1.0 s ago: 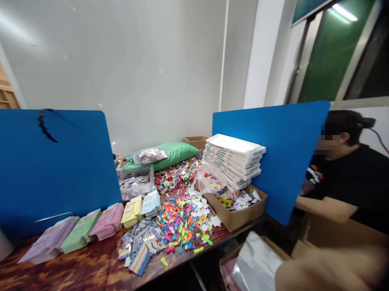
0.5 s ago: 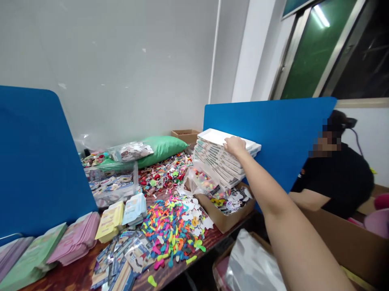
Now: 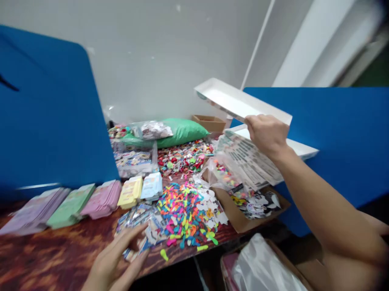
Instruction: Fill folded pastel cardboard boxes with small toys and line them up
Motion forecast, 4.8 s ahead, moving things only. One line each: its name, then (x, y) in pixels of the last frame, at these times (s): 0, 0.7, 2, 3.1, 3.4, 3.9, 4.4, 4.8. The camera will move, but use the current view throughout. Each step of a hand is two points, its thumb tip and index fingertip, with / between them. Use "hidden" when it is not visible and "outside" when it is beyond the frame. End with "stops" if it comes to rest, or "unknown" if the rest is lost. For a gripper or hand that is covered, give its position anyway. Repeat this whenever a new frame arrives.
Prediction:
white shallow cardboard tray: (242, 105) (0, 288) (25, 277) stops
small purple cardboard box: (32, 210) (32, 210) (32, 210) (38, 205) (49, 199) (50, 195) (130, 225) (138, 233)
left hand: (148, 249)/(149, 222) outside (49, 212)/(50, 208) (43, 201)/(26, 199) (62, 200)/(39, 207) (68, 202)/(32, 198) (133, 235)/(124, 215) (141, 242)/(131, 219)
right hand: (248, 126)/(247, 126) (107, 276)/(86, 282) (110, 204)/(103, 203) (131, 253)/(122, 252) (131, 255)/(121, 256) (127, 241)/(117, 239) (134, 233)/(128, 230) (141, 223)/(138, 223)

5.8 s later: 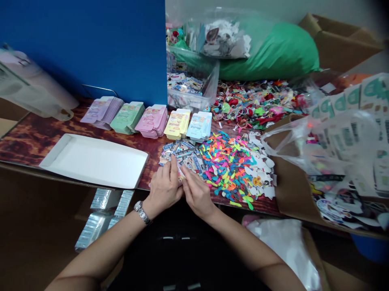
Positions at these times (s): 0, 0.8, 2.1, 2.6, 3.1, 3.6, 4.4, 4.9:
small purple cardboard box: (181, 173) (167, 174) (182, 167) (187, 168) (189, 169) (196, 174) (195, 167) (207, 167)
white die-cut sticker: hidden hidden hidden (263, 158) (241, 161) (238, 164) hidden hidden
left hand: (183, 180)/(175, 155) (173, 181)/(164, 155) (189, 175)/(178, 154) (193, 178)/(182, 155) (194, 178)/(186, 156) (200, 185)/(194, 161) (201, 180)/(193, 154) (201, 175)/(202, 154)
right hand: (186, 180)/(181, 165) (196, 173)/(194, 154) (231, 165)/(226, 158) (253, 167)/(253, 168) (243, 164)/(242, 168) (241, 163)/(239, 166) (227, 174)/(225, 171) (227, 165)/(226, 166)

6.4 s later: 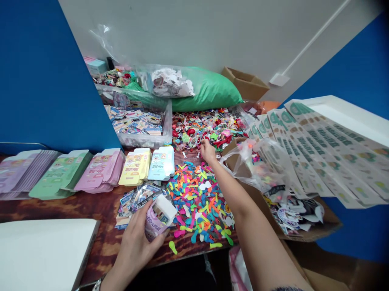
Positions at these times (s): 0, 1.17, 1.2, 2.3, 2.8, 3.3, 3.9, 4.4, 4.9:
small purple cardboard box: (159, 218) (162, 216) (162, 216) (157, 225) (142, 227) (141, 228) (147, 222) (150, 222) (148, 218)
small colorful toy keychain: hidden (202, 147) (202, 147) (162, 213) (147, 217) hidden hidden hidden hidden
left hand: (163, 226)/(153, 201) (165, 224)/(156, 200) (166, 224)/(156, 200) (169, 233)/(154, 203) (153, 227)/(132, 206) (153, 233)/(134, 207) (156, 228)/(139, 204) (159, 229)/(142, 204) (157, 224)/(139, 201)
right hand: (202, 147)/(199, 145) (204, 148)/(204, 148) (205, 147)/(205, 148) (170, 210)/(167, 204) (177, 192)/(174, 184) (202, 157)/(201, 157) (193, 154)/(190, 153) (181, 156)/(177, 154) (179, 151)/(177, 148)

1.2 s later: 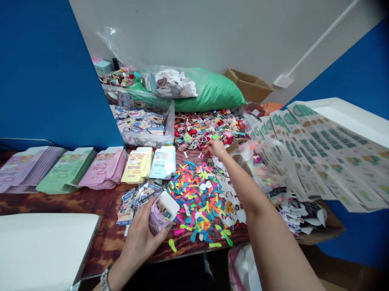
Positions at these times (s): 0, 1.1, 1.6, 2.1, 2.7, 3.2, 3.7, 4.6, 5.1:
small purple cardboard box: (162, 213) (158, 220) (144, 220) (142, 222) (147, 218) (150, 218) (149, 214) (141, 238) (137, 244)
small colorful toy keychain: (204, 147) (162, 210) (148, 214) hidden hidden hidden hidden hidden hidden
left hand: (166, 222)/(157, 198) (169, 231)/(155, 201) (154, 224)/(133, 202) (153, 230)/(135, 204) (156, 225)/(140, 201) (158, 226)/(143, 201) (157, 222)/(140, 199) (152, 234)/(136, 215) (149, 238)/(123, 217)
right hand: (206, 148)/(206, 148) (170, 207)/(167, 201) (177, 190)/(175, 182) (203, 157)/(202, 158) (194, 154)/(191, 153) (182, 156)/(178, 153) (180, 150)/(178, 148) (152, 228)/(144, 224) (150, 246)/(130, 237)

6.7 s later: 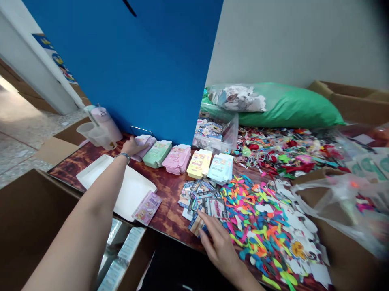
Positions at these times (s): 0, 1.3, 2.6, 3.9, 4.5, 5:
small purple cardboard box: hidden (200, 209) (191, 211) (200, 209) (205, 212) (213, 209)
right hand: (202, 230)/(197, 213) (208, 210)/(202, 205) (212, 210)/(210, 195) (238, 211)/(231, 201) (260, 209)/(257, 205) (255, 211)/(252, 211)

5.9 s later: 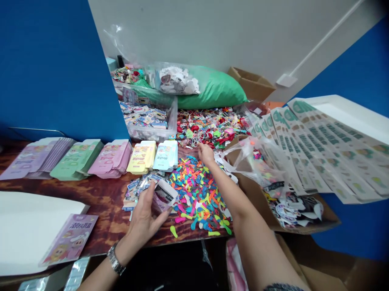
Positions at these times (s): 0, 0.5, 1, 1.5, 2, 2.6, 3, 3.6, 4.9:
small purple cardboard box: (163, 196) (163, 191) (159, 196) (160, 198) (157, 193) (151, 197) (145, 203) (139, 207) (139, 219)
green toy keychain: hidden hidden hidden (189, 133) (188, 129) (148, 188) hidden hidden hidden
left hand: (167, 205)/(154, 181) (168, 203)/(162, 185) (162, 206)/(150, 183) (162, 207)/(152, 184) (164, 203)/(144, 179) (158, 206)/(143, 180) (156, 208)/(138, 183) (152, 210)/(128, 187) (146, 221)/(126, 198)
right hand: (199, 149)/(196, 146) (197, 145)/(195, 141) (199, 139)/(199, 136) (186, 139)/(188, 143) (190, 131)/(191, 129) (154, 184)/(148, 176) (156, 192)/(150, 192) (151, 204)/(141, 199) (149, 223)/(133, 212)

